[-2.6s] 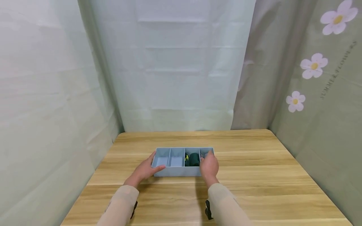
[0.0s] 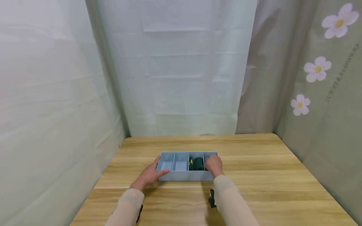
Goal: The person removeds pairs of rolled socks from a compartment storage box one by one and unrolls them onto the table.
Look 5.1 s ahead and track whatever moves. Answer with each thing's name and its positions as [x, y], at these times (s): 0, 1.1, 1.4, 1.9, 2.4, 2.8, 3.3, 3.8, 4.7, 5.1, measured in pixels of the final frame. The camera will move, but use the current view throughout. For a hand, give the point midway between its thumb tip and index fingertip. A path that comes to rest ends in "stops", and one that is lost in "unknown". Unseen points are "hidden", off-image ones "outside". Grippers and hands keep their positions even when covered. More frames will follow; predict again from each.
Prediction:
gray sock with blue logo and stripe: [207, 161] [208, 160] [209, 158] [207, 151] [204, 157] [205, 158] [213, 157] [228, 168] [233, 195] [233, 195]
gray sock with blue logo and stripe: [207, 161] [208, 161] [209, 159] [207, 152] [204, 158] [206, 158] [213, 158] [229, 169] [234, 195] [234, 195]
left hand: [158, 163] [157, 161] [164, 154] [184, 145] [190, 145] [195, 150] [201, 150] [215, 164] [218, 191] [218, 192]
right hand: [204, 163] [203, 156] [205, 154] [203, 146] [199, 150] [198, 151] [207, 151] [223, 161] [230, 181] [228, 182]

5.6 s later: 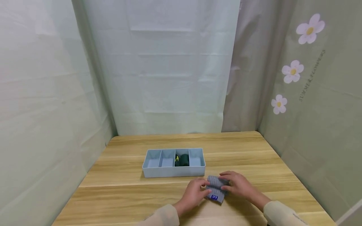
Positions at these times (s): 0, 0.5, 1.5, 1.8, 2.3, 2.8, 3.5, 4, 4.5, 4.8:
gray sock with blue logo and stripe: [217, 189] [217, 188] [217, 186] [217, 184] [218, 183] [219, 181] [219, 180] stops
gray sock with blue logo and stripe: [217, 189] [218, 188] [219, 186] [219, 184] [219, 184] [220, 182] [221, 181] stops
right hand: [214, 183] [213, 181] [214, 174] [214, 170] [213, 169] [215, 164] [215, 162] [214, 162] [214, 161] [215, 157]

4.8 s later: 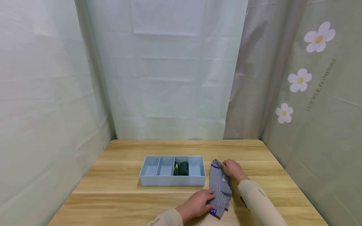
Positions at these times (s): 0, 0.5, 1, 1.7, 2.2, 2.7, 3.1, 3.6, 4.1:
right hand: [216, 166] [215, 164] [215, 168] [217, 172] [220, 173] [229, 178] [225, 176] [226, 179] [230, 181]

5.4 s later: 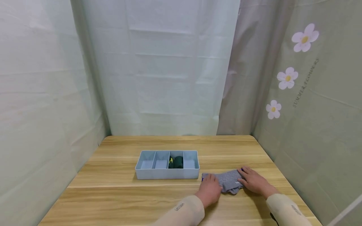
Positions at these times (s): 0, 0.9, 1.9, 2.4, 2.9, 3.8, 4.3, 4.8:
gray sock with blue logo and stripe: [228, 181] [229, 182] [231, 181] [230, 181] [229, 180] [223, 174] [227, 180] [226, 179]
gray sock with blue logo and stripe: [228, 183] [228, 184] [229, 183] [228, 182] [228, 181] [221, 177] [223, 184] [222, 184]
left hand: [213, 185] [208, 182] [212, 179] [210, 177] [216, 181] [210, 176] [207, 175] [206, 179]
right hand: [233, 175] [235, 178] [235, 181] [235, 182] [231, 183] [220, 186] [225, 175] [223, 176]

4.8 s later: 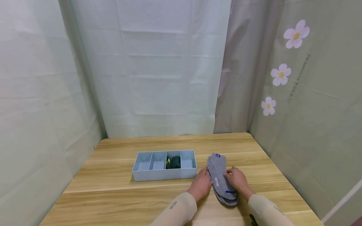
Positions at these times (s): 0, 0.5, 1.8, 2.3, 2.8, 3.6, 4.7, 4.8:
gray sock with blue logo and stripe: [221, 178] [223, 177] hidden [243, 179] stops
left hand: [204, 178] [204, 178] [205, 178] [220, 188] [215, 178] [183, 149] [171, 147] [170, 148]

